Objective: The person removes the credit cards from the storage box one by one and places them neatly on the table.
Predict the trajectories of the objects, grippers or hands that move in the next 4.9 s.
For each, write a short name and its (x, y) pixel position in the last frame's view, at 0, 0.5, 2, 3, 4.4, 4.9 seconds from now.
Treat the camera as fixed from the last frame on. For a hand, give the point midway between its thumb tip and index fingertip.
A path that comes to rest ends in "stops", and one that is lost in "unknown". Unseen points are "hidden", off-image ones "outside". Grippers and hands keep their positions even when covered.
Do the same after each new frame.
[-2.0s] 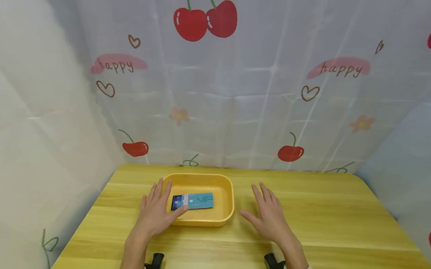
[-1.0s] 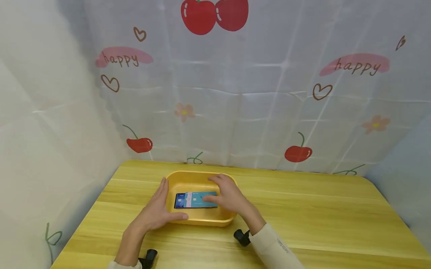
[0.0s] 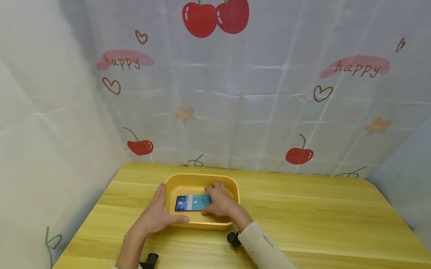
teal VIP card: (204, 202) (203, 202) (207, 194) (248, 195) (256, 200) (254, 200)
right hand: (204, 202) (204, 204) (207, 196) (247, 198) (257, 201) (256, 202)

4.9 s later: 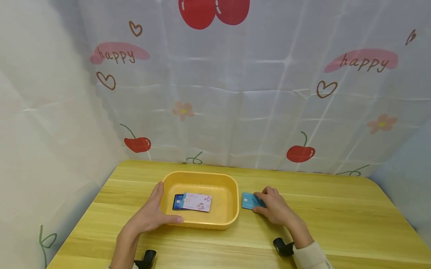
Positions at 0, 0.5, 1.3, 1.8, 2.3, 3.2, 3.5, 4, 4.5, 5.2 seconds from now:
right hand: (256, 201) (256, 202) (256, 201) (256, 196) (251, 189) (231, 193) (224, 194) (216, 194) (204, 197) (194, 204)

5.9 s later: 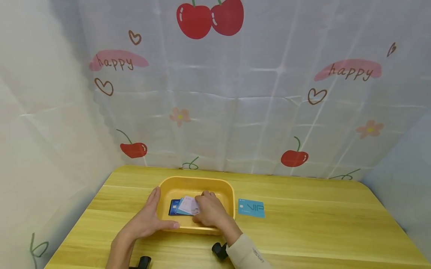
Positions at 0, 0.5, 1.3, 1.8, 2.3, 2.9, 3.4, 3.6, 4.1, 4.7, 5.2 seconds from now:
pale pink patterned card: (191, 206) (192, 206) (192, 206) (192, 203) (189, 202) (193, 201) (205, 204) (210, 204) (222, 204) (235, 207) (255, 210)
right hand: (196, 211) (199, 209) (199, 207) (197, 205) (194, 203) (198, 202) (208, 205) (213, 205) (225, 206) (238, 208) (257, 211)

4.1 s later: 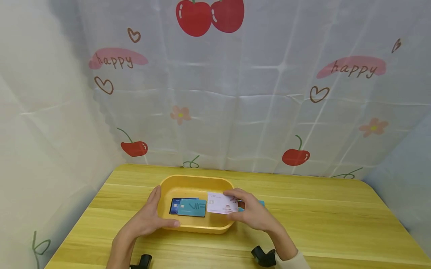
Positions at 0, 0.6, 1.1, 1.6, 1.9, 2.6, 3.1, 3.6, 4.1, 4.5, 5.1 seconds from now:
pale pink patterned card: (222, 203) (236, 206) (256, 209) (271, 210) (275, 211) (279, 212) stops
right hand: (226, 205) (239, 208) (258, 210) (273, 210) (278, 211) (282, 212) (281, 210) (281, 211) (281, 212) (279, 210) (270, 201)

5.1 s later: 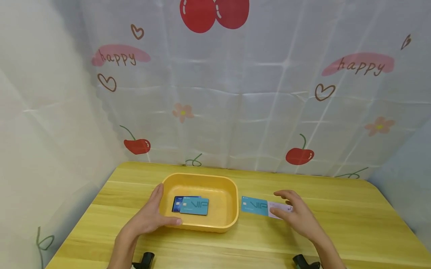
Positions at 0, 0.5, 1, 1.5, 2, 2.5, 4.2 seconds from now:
right hand: (273, 200) (250, 201) (232, 204) (216, 203) (207, 204) (194, 206) (198, 207)

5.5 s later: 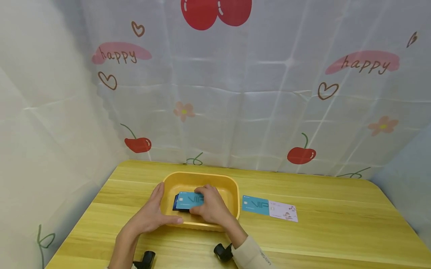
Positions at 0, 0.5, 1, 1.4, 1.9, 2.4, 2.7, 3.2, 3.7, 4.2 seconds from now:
teal VIP card: (191, 200) (190, 199) (197, 198) (211, 198) (221, 203) (229, 208) (235, 211) (248, 217) (267, 222) (282, 221)
right hand: (193, 201) (192, 200) (199, 198) (213, 199) (222, 203) (230, 209) (236, 212) (250, 218) (268, 222) (282, 222)

